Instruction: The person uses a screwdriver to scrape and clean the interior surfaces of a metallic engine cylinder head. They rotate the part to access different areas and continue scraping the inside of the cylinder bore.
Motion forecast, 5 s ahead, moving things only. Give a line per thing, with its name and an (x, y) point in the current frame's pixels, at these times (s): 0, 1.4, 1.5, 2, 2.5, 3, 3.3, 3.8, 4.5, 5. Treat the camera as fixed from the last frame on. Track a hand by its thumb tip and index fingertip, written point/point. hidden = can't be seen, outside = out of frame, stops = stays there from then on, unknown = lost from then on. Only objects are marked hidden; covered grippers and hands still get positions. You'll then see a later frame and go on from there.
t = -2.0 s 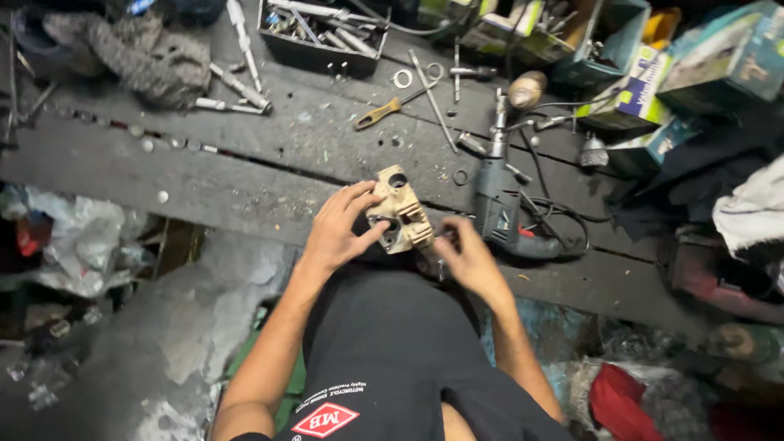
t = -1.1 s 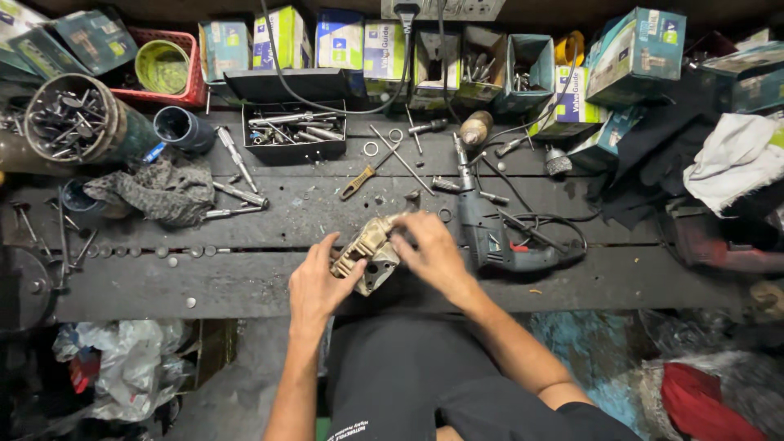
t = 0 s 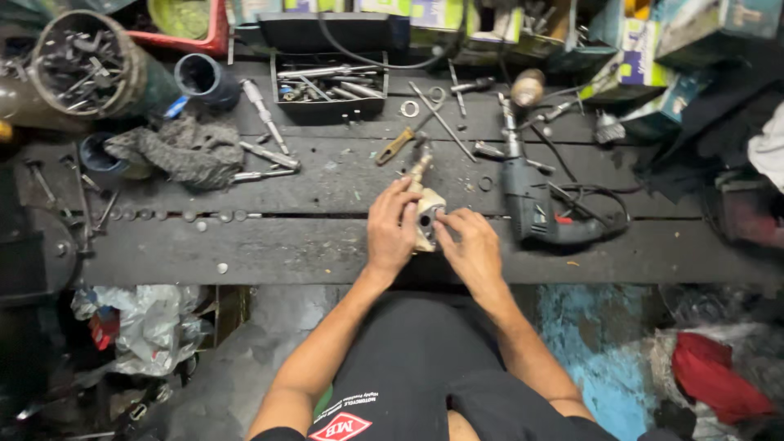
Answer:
beige metal engine cylinder head: (420, 217) (445, 209) (448, 213) (439, 220) (431, 219) (422, 219) (413, 222) (409, 230) (417, 236) (417, 236)
fluted steel reamer: (263, 114) (263, 114) (263, 114) (263, 114) (263, 114) (263, 114) (263, 114) (263, 114) (268, 85) (367, 156)
left hand: (411, 205)/(414, 195) (421, 214)/(425, 205) (421, 214)/(425, 205) (416, 214)/(418, 207) (412, 210)/(414, 204) (408, 209)/(411, 203) (408, 210)/(410, 203) (401, 209)/(399, 196) (279, 89)/(265, 101) (355, 187)/(360, 179)
right hand: (436, 225)/(439, 215) (443, 219)/(455, 219) (445, 220)/(455, 221) (438, 225)/(445, 221) (448, 217)/(449, 212) (432, 223)/(438, 219) (429, 220)/(438, 217) (430, 220)/(429, 219) (484, 212)/(474, 209) (470, 194)/(448, 207)

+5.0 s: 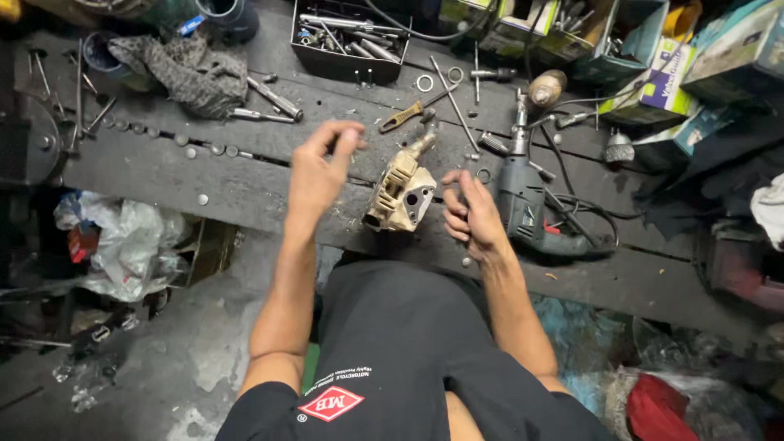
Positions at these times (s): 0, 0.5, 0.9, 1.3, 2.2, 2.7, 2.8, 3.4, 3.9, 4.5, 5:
fluted steel reamer: (374, 110) (491, 229) (452, 210) (436, 210) (448, 217) (436, 208) (453, 206) (442, 209) (438, 210) (451, 207) (461, 200)
left hand: (354, 132)/(361, 128) (402, 165)/(407, 157) stops
right hand: (467, 166)/(443, 176) (475, 235)/(471, 215) (443, 217)/(448, 200) (439, 220)/(444, 203) (444, 222)/(446, 206) (436, 213)/(443, 198) (444, 212)/(448, 194) (442, 211)/(449, 204) (441, 220)/(447, 211) (450, 214)/(451, 199) (459, 202)/(463, 193)

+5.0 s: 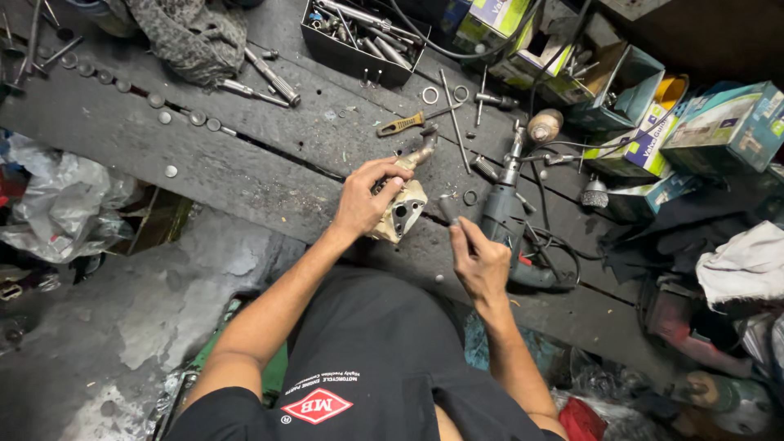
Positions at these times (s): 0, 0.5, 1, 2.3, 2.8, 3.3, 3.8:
fluted steel reamer: (456, 223) (436, 230) (456, 230) (446, 247) (430, 242) (459, 228) (432, 228)
left hand: (398, 181)/(404, 174) (399, 182)/(405, 175) (396, 181)/(402, 175) (397, 171)/(406, 173) (398, 167)/(406, 170) (397, 163)/(399, 150) (399, 163)/(404, 151)
right hand: (452, 224)/(457, 216) (436, 241)/(444, 231) (453, 232)/(458, 218) (440, 254)/(443, 235) (433, 257)/(439, 243) (461, 236)/(466, 219) (435, 259)/(437, 230)

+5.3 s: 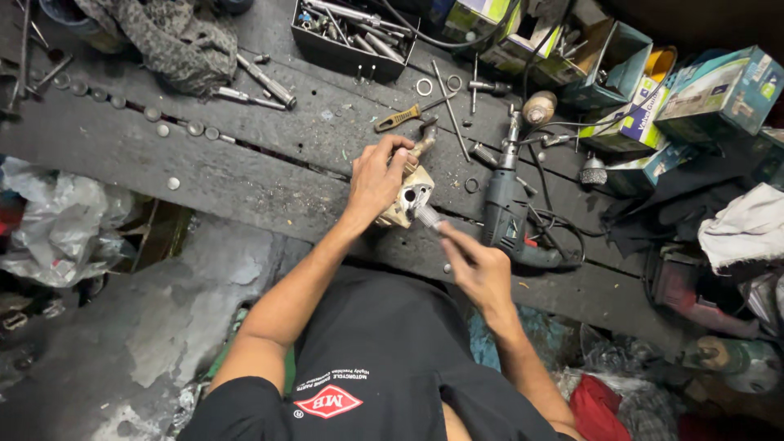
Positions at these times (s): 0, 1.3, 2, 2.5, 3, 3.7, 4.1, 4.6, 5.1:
fluted steel reamer: (441, 229) (438, 235) (444, 216) (469, 204) (459, 210) (470, 212) (486, 201) (456, 218) (460, 216)
left hand: (403, 151)/(408, 146) (400, 150)/(406, 147) (400, 147)/(406, 146) (399, 150)/(404, 149) (400, 147)/(405, 146) (399, 147)/(402, 140) (397, 149)/(396, 133) stops
right hand: (448, 247)/(449, 229) (442, 252)/(443, 232) (446, 230)/(451, 216) (467, 211)/(476, 203) (460, 218)/(466, 210) (468, 221)/(476, 216) (485, 216)/(492, 212) (459, 226)/(469, 225) (464, 224)/(470, 227)

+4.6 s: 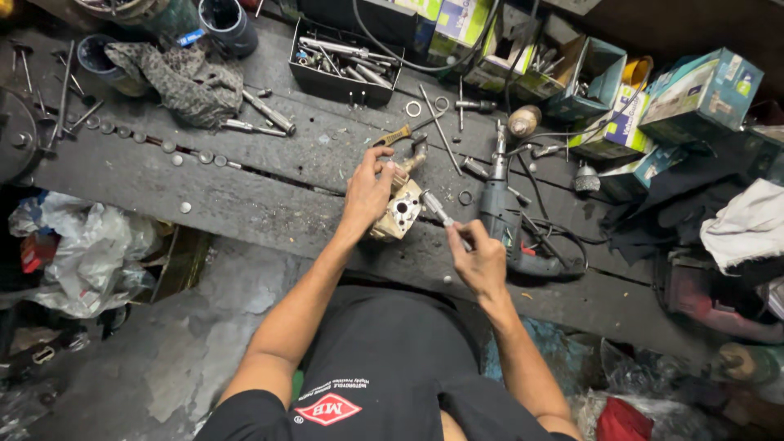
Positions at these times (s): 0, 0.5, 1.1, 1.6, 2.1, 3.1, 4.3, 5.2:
fluted steel reamer: (448, 223) (451, 220) (446, 218) (445, 219) (434, 221) (467, 195) (448, 187) (448, 187)
yellow-handled screwdriver: (409, 130) (409, 130) (409, 130) (409, 130) (409, 130) (409, 130) (405, 110) (432, 234)
left hand: (390, 163)/(387, 148) (390, 162)/(388, 149) (390, 162)/(390, 150) (392, 161)/(393, 152) (392, 161)/(395, 152) (392, 162)/(398, 158) (399, 135)/(390, 128) (396, 175)/(389, 147)
right hand: (452, 231)/(462, 230) (456, 227)/(462, 230) (449, 224)/(460, 234) (450, 225)/(461, 235) (438, 230)/(447, 237) (474, 193)/(483, 204) (466, 208)/(462, 207) (429, 241)/(433, 231)

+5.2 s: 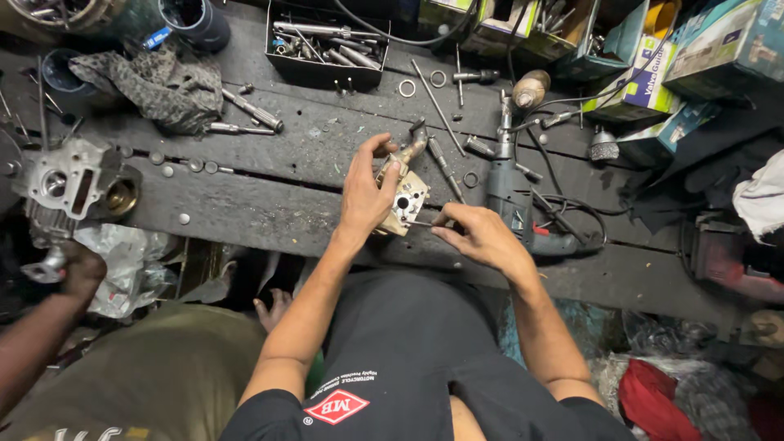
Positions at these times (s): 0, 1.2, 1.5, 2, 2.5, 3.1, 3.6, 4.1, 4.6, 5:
beige metal engine cylinder head: (398, 200) (405, 205) (404, 205) (403, 204) (403, 205) (403, 201) (399, 202) (403, 202) (401, 198) (383, 188)
yellow-handled screwdriver: (437, 225) (452, 203) (458, 209) (449, 222) (457, 212) (442, 215) (438, 205) (437, 199) (471, 169) (492, 218)
left hand: (394, 167)/(384, 138) (402, 166)/(409, 160) (403, 167)/(408, 161) (402, 166)/(407, 162) (410, 172)/(407, 162) (411, 171)/(409, 158) (409, 172)/(408, 157) (412, 173)/(408, 157) (417, 175)/(399, 150) (376, 178)/(363, 160)
right hand: (435, 233)/(439, 222) (453, 199)/(459, 194) (457, 206)/(461, 198) (440, 225)/(441, 217) (455, 206)/(458, 200) (435, 221)/(438, 211) (434, 212)/(436, 199) (434, 203)/(439, 192) (474, 168)/(480, 167) (491, 224)/(490, 221)

